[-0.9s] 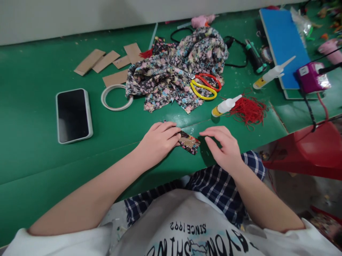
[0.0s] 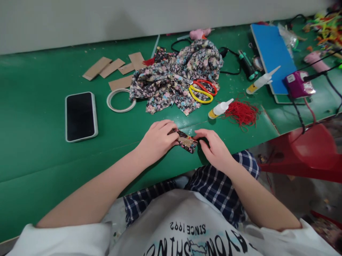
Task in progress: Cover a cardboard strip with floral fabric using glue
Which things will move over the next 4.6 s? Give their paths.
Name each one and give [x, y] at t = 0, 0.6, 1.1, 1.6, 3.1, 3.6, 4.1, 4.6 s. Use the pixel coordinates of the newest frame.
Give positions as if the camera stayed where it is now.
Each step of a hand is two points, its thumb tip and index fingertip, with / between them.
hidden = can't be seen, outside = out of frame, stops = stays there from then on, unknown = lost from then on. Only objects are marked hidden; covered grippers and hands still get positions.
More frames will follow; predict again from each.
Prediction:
cardboard strip wrapped in floral fabric: [183, 140] [175, 145] [175, 148] [177, 152] [177, 151] stops
left hand: [179, 142]/[177, 138] [177, 173]/[180, 163] [175, 179]/[179, 169] [173, 180]/[176, 175] [176, 178]/[178, 175] [180, 175]/[180, 174] [179, 173]/[178, 174] [174, 180]/[173, 177]
right hand: [202, 141]/[193, 132] [205, 160]/[190, 152] [194, 175]/[187, 161] [192, 175]/[186, 169] [191, 172]/[187, 171] [190, 170]/[184, 166] [189, 172]/[186, 169] [186, 170]/[181, 169]

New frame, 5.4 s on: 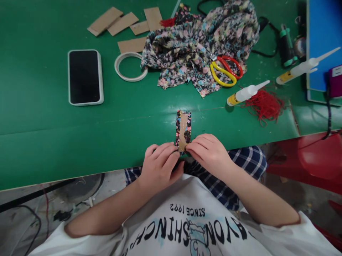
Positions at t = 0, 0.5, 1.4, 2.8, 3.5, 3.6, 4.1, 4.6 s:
left hand: [181, 161]/[182, 157] [182, 162]/[184, 153] [179, 164]/[182, 154] [177, 155]/[179, 148] [178, 151]/[185, 146] [178, 151]/[186, 146] stops

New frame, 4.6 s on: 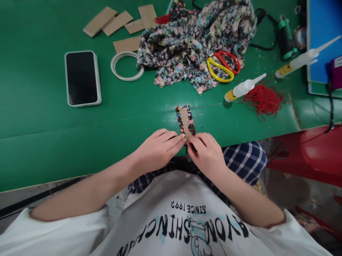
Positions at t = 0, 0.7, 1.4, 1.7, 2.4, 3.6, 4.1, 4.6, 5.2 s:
cardboard strip wrapped in floral fabric: [186, 125] [187, 123] [187, 123] [181, 123] [177, 123] stops
left hand: [175, 148]/[186, 142] [181, 151]/[188, 145] [185, 151]/[188, 146] [183, 151]/[189, 146] [177, 152]/[188, 145] [185, 144]/[186, 137] [186, 140]/[185, 139] [188, 142]/[185, 139] [185, 140]/[183, 139]
right hand: [190, 143]/[188, 144] [198, 137]/[197, 136] [198, 142]/[195, 143] [195, 139]/[193, 139] [191, 137]/[189, 136] [192, 135]/[189, 135] stops

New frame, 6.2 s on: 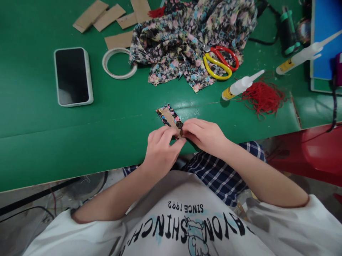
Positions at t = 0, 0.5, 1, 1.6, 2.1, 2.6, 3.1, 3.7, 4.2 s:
left hand: [180, 142]/[186, 139] [175, 146]/[186, 139] [176, 147]/[185, 139] [176, 148]/[185, 140] [174, 148]/[185, 142] [173, 149]/[185, 142] [174, 155]/[184, 141] stops
right hand: [187, 133]/[184, 135] [196, 137]/[189, 133] [194, 145]/[187, 137] [194, 142]/[187, 136] [200, 134]/[193, 130] [188, 133]/[188, 130] [185, 133]/[189, 127] [192, 129]/[190, 127] [189, 135]/[190, 134]

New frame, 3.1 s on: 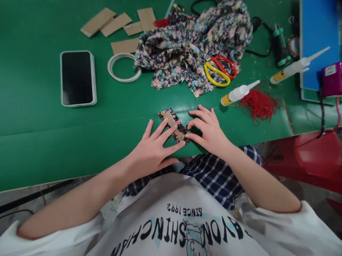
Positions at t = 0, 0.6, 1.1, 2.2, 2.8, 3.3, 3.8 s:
left hand: [175, 157]/[185, 144] [173, 157]/[185, 144] [172, 157]/[186, 144] [172, 148]/[182, 143] [167, 143]/[174, 139] [171, 160]/[180, 151] [170, 157]/[180, 146]
right hand: [186, 136]/[189, 130] [193, 132]/[191, 130] [190, 138]/[191, 137] [198, 131]/[204, 141] [189, 139]/[186, 139] [192, 145]/[184, 141] [192, 144]/[185, 140]

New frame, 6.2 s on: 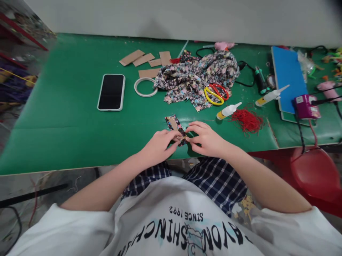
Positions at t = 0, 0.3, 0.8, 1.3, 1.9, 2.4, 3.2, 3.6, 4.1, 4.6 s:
cardboard strip wrapped in floral fabric: [177, 130] [176, 131] [176, 132] [176, 132] [179, 133] [186, 131] [179, 129] [176, 125] stops
left hand: [178, 144]/[183, 138] [176, 131]/[180, 129] [178, 170]/[183, 156] [176, 153]/[180, 146] [171, 146]/[174, 142] [186, 141]/[188, 122] [169, 126]/[188, 123] [177, 141]/[176, 135] [175, 137]/[175, 136] [176, 140]/[175, 138]
right hand: [191, 143]/[187, 144] [189, 139]/[188, 143] [188, 149]/[182, 144] [186, 128]/[180, 118] [185, 121]/[178, 110] [203, 117]/[202, 119] [187, 136]/[184, 136] [188, 134]/[184, 134] [187, 138]/[184, 132] [185, 136]/[182, 137]

